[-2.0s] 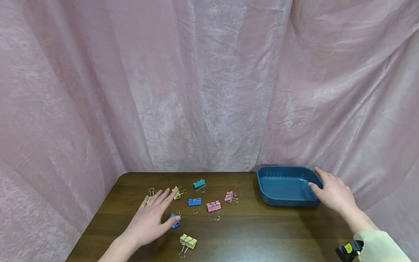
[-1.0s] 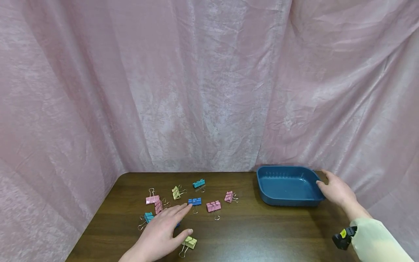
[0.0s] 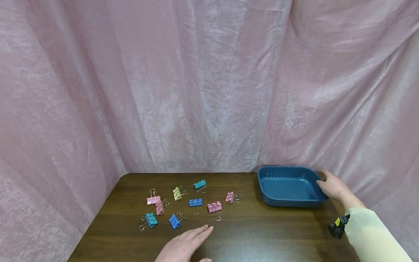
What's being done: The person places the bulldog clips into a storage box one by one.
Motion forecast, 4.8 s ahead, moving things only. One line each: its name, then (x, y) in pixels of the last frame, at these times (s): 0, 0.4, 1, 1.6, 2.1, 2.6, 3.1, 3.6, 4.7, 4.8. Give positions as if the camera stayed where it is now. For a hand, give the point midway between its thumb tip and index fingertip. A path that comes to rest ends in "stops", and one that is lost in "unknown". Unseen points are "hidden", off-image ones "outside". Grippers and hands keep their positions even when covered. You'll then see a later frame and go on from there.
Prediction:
blue plastic storage box: (292, 186) (292, 186) (293, 186) (293, 186) (292, 188) (291, 192) (288, 199) (285, 209) (283, 215) (283, 215)
left hand: (211, 242) (215, 251) (211, 252) (208, 255) (208, 252) (207, 252) (207, 250) (206, 250) (192, 233) (191, 231)
right hand: (318, 175) (317, 175) (317, 177) (318, 179) (318, 180) (317, 185) (315, 192) (311, 198) (309, 205) (309, 205)

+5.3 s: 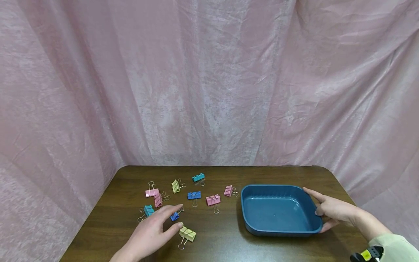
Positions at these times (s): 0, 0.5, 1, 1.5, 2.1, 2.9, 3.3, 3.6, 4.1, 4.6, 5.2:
blue bulldog clip: (174, 215) (174, 215) (174, 215) (174, 215) (174, 215) (174, 215) (174, 215) (174, 215) (175, 213) (177, 212) (182, 207)
left hand: (182, 213) (175, 208) (174, 205) (174, 206) (174, 206) (174, 209) (174, 209) (174, 210) (175, 210) (177, 208) (181, 204)

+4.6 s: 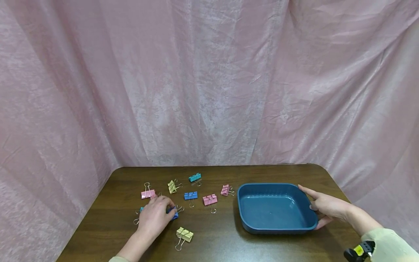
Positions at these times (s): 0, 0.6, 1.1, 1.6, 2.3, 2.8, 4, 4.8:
blue bulldog clip: (174, 213) (179, 208) (187, 203) (195, 200) (209, 197) (218, 197) (241, 198) (256, 205)
left hand: (173, 209) (178, 204) (185, 200) (194, 197) (208, 193) (217, 193) (240, 195) (256, 202)

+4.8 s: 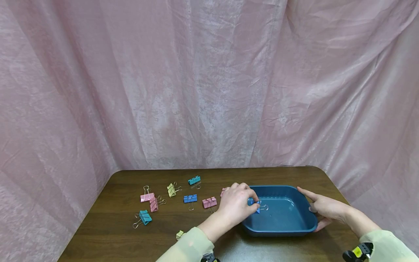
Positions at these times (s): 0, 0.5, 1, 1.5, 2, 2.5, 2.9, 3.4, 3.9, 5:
blue bulldog clip: (256, 207) (260, 210) (263, 213) (262, 223) stops
left hand: (256, 203) (261, 207) (263, 209) (264, 207) (262, 199) (253, 191) (242, 185) (223, 182) (209, 184) (184, 188)

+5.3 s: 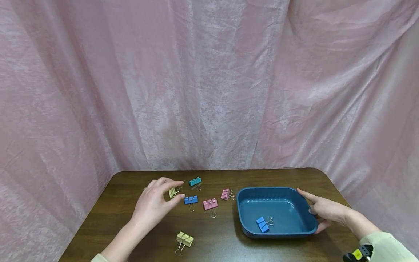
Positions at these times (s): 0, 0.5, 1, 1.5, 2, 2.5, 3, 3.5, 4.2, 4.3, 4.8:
left hand: (182, 189) (183, 191) (185, 192) (185, 192) (186, 193) (187, 195) stops

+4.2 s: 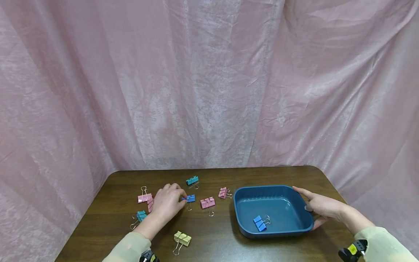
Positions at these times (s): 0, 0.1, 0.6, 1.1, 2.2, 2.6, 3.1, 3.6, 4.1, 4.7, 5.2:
blue bulldog clip: (190, 199) (190, 199) (190, 198) (190, 200) (189, 199) (191, 195) (193, 192) (196, 190) (202, 190) (212, 190) (218, 190)
left hand: (184, 199) (184, 199) (184, 198) (184, 196) (186, 191) (186, 189) (188, 186) (191, 184) (197, 184) (207, 183) (213, 183)

